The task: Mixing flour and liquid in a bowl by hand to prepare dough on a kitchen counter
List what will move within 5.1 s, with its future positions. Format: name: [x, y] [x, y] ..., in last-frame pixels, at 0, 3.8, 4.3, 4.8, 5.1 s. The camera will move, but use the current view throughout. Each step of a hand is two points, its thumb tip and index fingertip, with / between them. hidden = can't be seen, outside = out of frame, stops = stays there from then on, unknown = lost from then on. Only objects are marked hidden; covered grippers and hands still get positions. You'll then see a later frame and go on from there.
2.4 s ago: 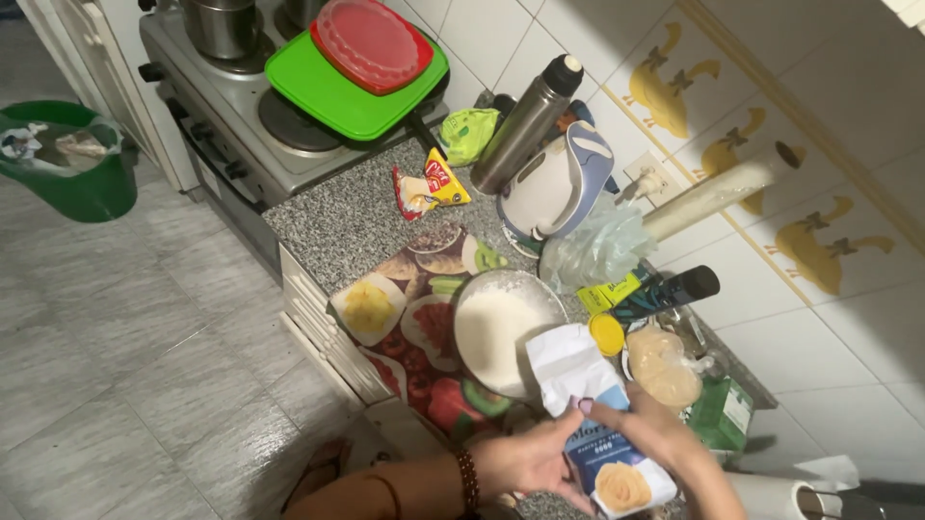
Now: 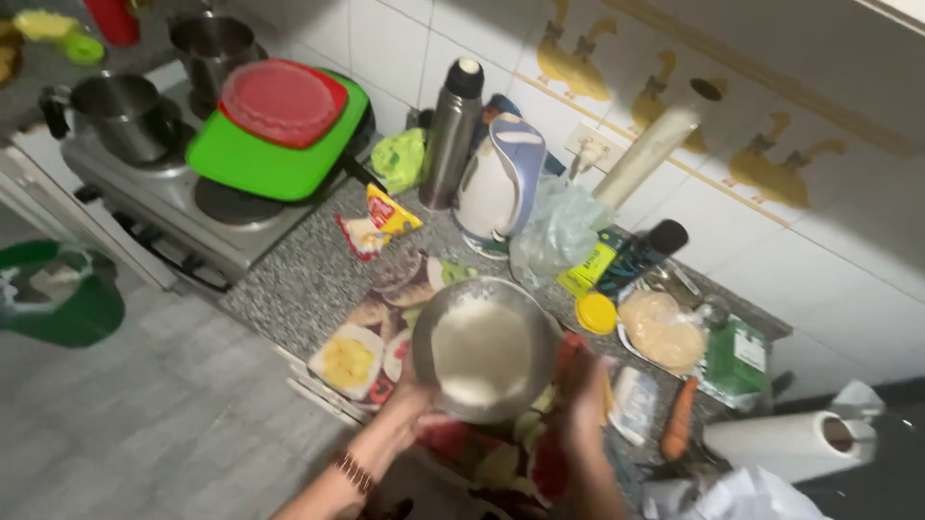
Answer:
metal mixing bowl: [484, 351] [458, 327] stops
small steel pot with black handle: [120, 118] [40, 68] [55, 89] [276, 207] [357, 226]
left hand: [446, 379]/[415, 337] outside/[20, 105] outside/[41, 119] [227, 161]/[218, 213] [323, 181]/[315, 222]

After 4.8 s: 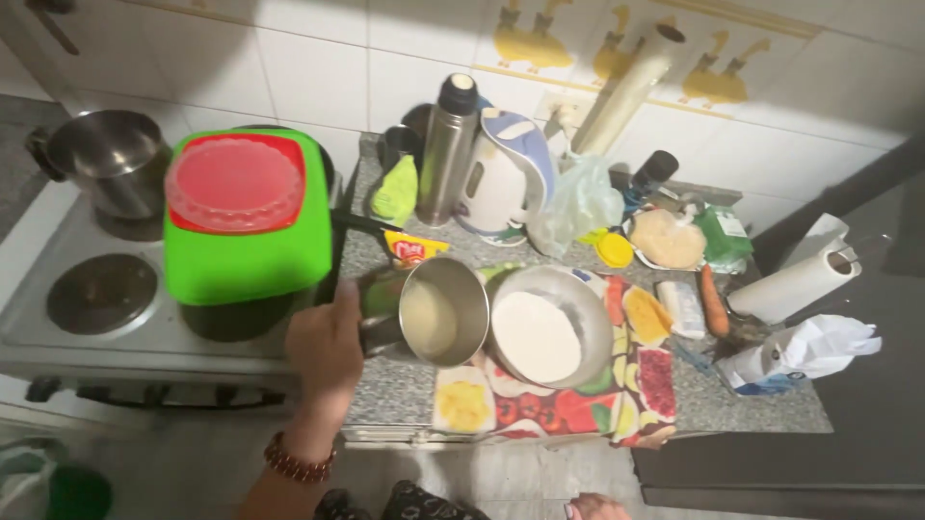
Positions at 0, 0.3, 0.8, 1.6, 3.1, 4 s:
small steel pot with black handle: [434, 311] [506, 288] [540, 275] [554, 270] [562, 265] [567, 266]
left hand: [343, 288]/[347, 342] [454, 262]/[448, 302] [495, 244]/[488, 275] [535, 237]/[512, 274] [564, 245]/[532, 279] [568, 252]/[542, 279]
right hand: [575, 504]/[581, 512] [618, 485]/[612, 490] [647, 483]/[641, 483] [655, 483]/[647, 483] [649, 490]/[642, 490] [659, 496]/[651, 496]

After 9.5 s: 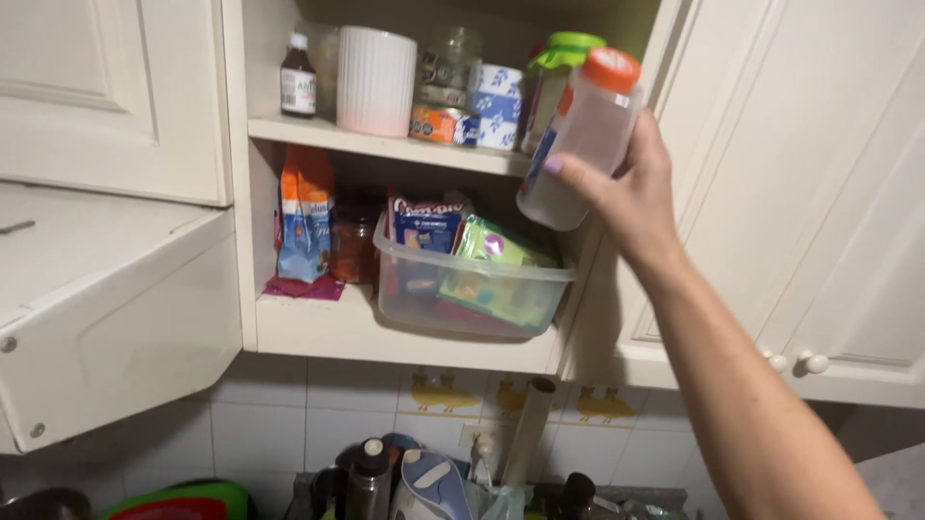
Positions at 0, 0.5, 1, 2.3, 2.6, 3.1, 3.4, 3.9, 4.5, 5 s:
salt shaker with orange cap: [581, 140] [558, 79] [601, 363] outside outside outside outside outside outside outside
right hand: [539, 162]/[597, 117] [544, 43]/[553, 45] [626, 390]/[612, 347] outside outside outside outside outside outside outside

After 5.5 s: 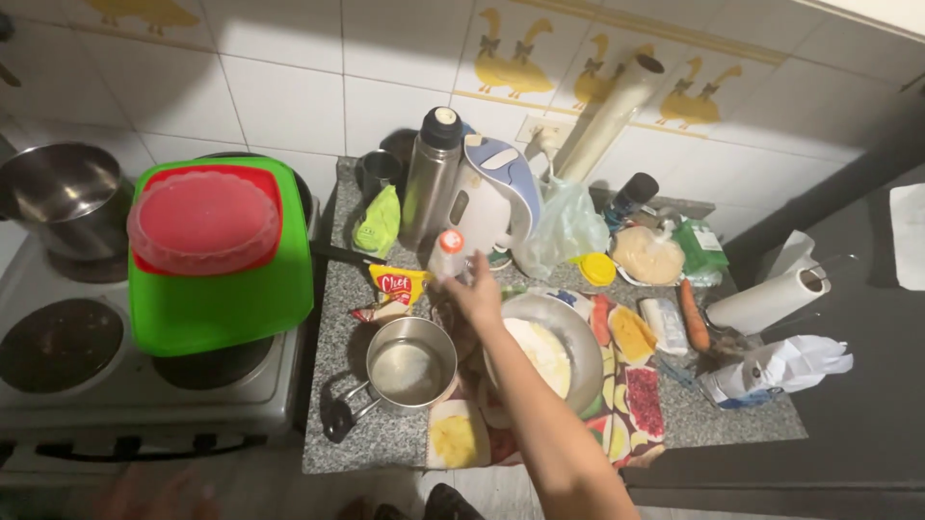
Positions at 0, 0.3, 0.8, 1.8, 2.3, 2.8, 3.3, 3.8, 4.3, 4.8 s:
metal mixing bowl: [546, 357] [546, 357] [546, 357] [547, 376] [545, 375] [546, 376] [548, 375] [551, 376] [552, 374] [551, 367]
left hand: [174, 483]/[168, 475] [290, 446]/[294, 429] [514, 396]/[483, 362] [500, 399]/[481, 353] [500, 405]/[478, 359] [501, 402]/[479, 357] [498, 377]/[487, 341] [501, 405]/[480, 362] [502, 389]/[482, 357] [500, 378]/[486, 347]
right hand: [446, 276]/[476, 251] [606, 363]/[606, 352] [520, 343]/[523, 337] [570, 406]/[570, 420] [531, 372]/[532, 365] [503, 359]/[526, 346] [495, 380]/[490, 358] [533, 413]/[525, 405] [544, 366]/[550, 359] [535, 409]/[514, 390]

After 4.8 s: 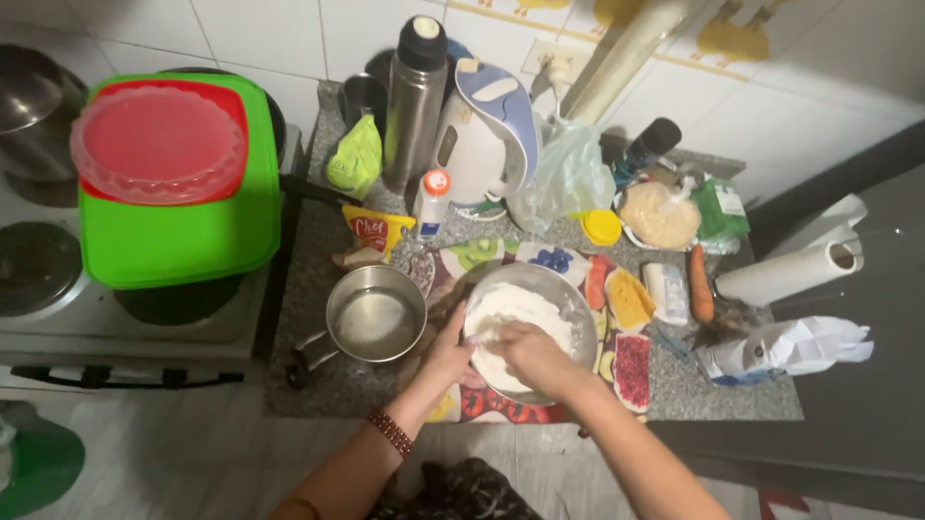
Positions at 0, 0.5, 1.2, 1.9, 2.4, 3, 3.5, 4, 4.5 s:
left hand: [474, 340]/[464, 306] [474, 346]/[460, 314] [474, 353]/[451, 314] [481, 363]/[454, 331] stops
right hand: [509, 374]/[489, 353] [503, 372]/[499, 366] [483, 348]/[474, 329] [518, 336]/[522, 320] [492, 314]/[525, 308] [540, 372]/[534, 370] [476, 367]/[463, 342] [549, 392]/[532, 389] [495, 359]/[484, 350]

